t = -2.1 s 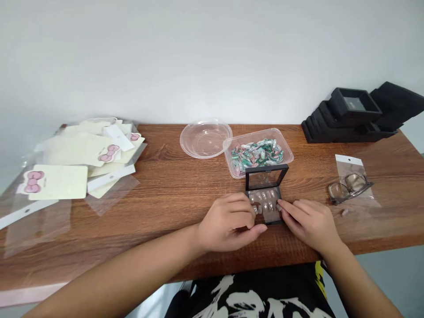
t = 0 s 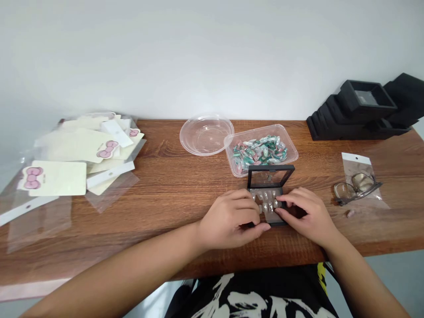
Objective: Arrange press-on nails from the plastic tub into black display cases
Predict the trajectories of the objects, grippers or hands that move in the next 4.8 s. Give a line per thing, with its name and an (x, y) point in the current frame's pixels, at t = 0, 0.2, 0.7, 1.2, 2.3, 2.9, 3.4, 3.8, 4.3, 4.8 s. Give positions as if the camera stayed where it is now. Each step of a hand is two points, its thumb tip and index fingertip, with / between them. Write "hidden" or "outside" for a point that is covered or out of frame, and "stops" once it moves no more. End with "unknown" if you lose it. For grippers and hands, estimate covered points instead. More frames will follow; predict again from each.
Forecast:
black display case with press-on nails: (268, 200) (268, 200) (268, 200) (264, 202) (260, 201) (260, 202) (263, 203) (267, 209) (276, 214) (290, 229)
left hand: (269, 225)/(255, 228) (269, 224)/(269, 217) (247, 212)/(240, 208) (250, 202)/(250, 174) (267, 221)/(266, 219) (269, 221)/(268, 216) (269, 232)/(273, 203) (271, 236)/(278, 212) (272, 239)/(285, 227) (288, 257)/(294, 234)
right hand: (279, 208)/(277, 202) (278, 209)/(277, 204) (295, 200)/(292, 190) (284, 180)/(280, 172) (278, 210)/(277, 211) (274, 209)/(282, 216) (280, 212)/(284, 217) (282, 247)/(281, 223) (285, 240)/(283, 231) (302, 228)/(297, 228)

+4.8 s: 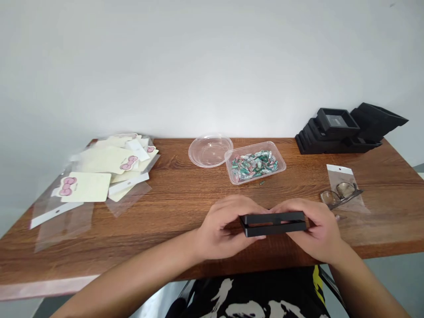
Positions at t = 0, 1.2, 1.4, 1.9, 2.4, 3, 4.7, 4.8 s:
black display case with press-on nails: (273, 223) (307, 117) (302, 108) hidden hidden (250, 104) (257, 131) (257, 141)
left hand: (267, 238)/(271, 220) (312, 133)/(294, 126) (311, 132)/(289, 106) unknown

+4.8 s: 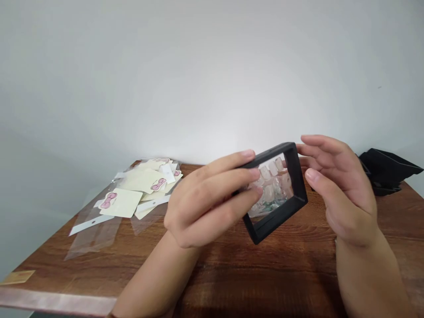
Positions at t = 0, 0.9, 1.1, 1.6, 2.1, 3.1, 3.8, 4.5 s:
black display case with press-on nails: (270, 192) (274, 232) (272, 235) (270, 234) (269, 237) (271, 238) (272, 232) (273, 231)
left hand: (250, 196)/(247, 194) (260, 235)/(269, 229) (261, 241)/(268, 236) (262, 242)/(264, 236) (258, 244)/(263, 242) (260, 253)/(265, 255) (257, 246)/(267, 247) (260, 245)/(268, 245)
right hand: (308, 174)/(304, 141) (270, 208)/(269, 209) (270, 210)/(268, 211) (274, 209)/(269, 214) (276, 212)/(270, 216) (275, 212)/(271, 216) (275, 210)/(272, 213) (278, 208)/(272, 210)

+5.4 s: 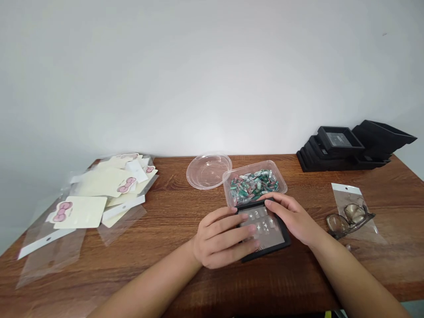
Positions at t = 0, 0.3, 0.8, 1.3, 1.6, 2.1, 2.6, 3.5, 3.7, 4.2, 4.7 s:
black display case with press-on nails: (262, 230) (261, 229) (262, 229) (264, 235) (261, 242) (262, 246) (123, 230) (161, 190) stops
empty black display case: (340, 140) (340, 140) (340, 140) (340, 140) (340, 140) (340, 140) (340, 140) (340, 140) (340, 140) (337, 142) (343, 149)
left hand: (247, 240)/(255, 243) (249, 233)/(253, 236) (249, 236)/(256, 234) (246, 242)/(261, 236) (258, 245)/(270, 238) (261, 258)/(274, 247) (130, 239)/(140, 217) (181, 218)/(189, 191) (282, 311)/(293, 265) (301, 300)/(309, 270) (303, 261)/(314, 251)
right hand: (262, 202)/(259, 205) (263, 202)/(259, 205) (263, 201)/(259, 204) (262, 203)/(256, 208) (259, 206)/(253, 211) (264, 202)/(254, 209) (261, 206)/(253, 213) (265, 199)/(259, 205) (280, 192)/(273, 195) (324, 144)/(329, 139) (368, 158)/(367, 153)

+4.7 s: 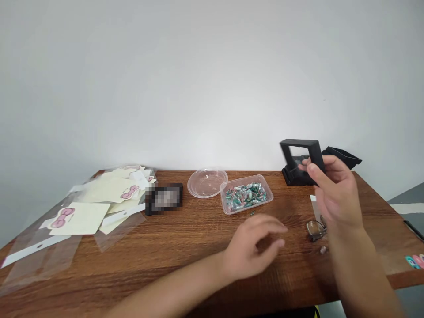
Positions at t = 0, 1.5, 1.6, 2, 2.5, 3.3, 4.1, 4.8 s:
empty black display case: (303, 162) (260, 173) (250, 171) (243, 165) (267, 157) (242, 153) (270, 167) (268, 194)
left hand: (281, 241)/(287, 233) (290, 202)/(240, 131) (276, 191)/(240, 132) (232, 150)/(265, 163) (277, 195)/(243, 132) (247, 161)/(248, 152) (272, 194)/(262, 196) (277, 205)/(260, 221)
right hand: (309, 164)/(312, 163) (244, 173)/(255, 192) (251, 169)/(264, 190) (258, 190)/(258, 186) (275, 189)/(276, 184) (260, 189)/(258, 171) (268, 182)/(266, 186) (263, 194)/(274, 212)

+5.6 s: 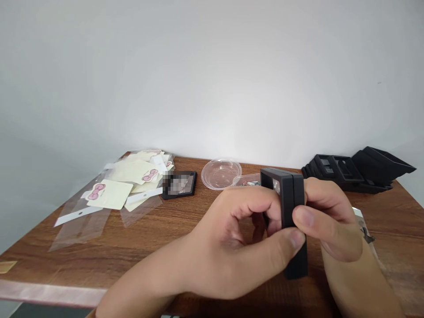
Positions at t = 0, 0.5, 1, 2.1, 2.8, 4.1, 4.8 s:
empty black display case: (285, 219) (281, 203) (269, 196) (280, 199) (276, 254) (269, 306) (259, 282)
left hand: (300, 232)/(269, 244) (279, 227)/(255, 245) (272, 219)/(257, 236) (286, 224)/(273, 237) (275, 253)/(247, 263) (267, 283)/(275, 285) (259, 258)/(265, 257)
right hand: (293, 214)/(319, 236) (281, 227)/(309, 240) (277, 220)/(279, 231) (292, 218)/(292, 224) (297, 227)/(280, 244) (273, 279)/(278, 287) (266, 257)/(270, 261)

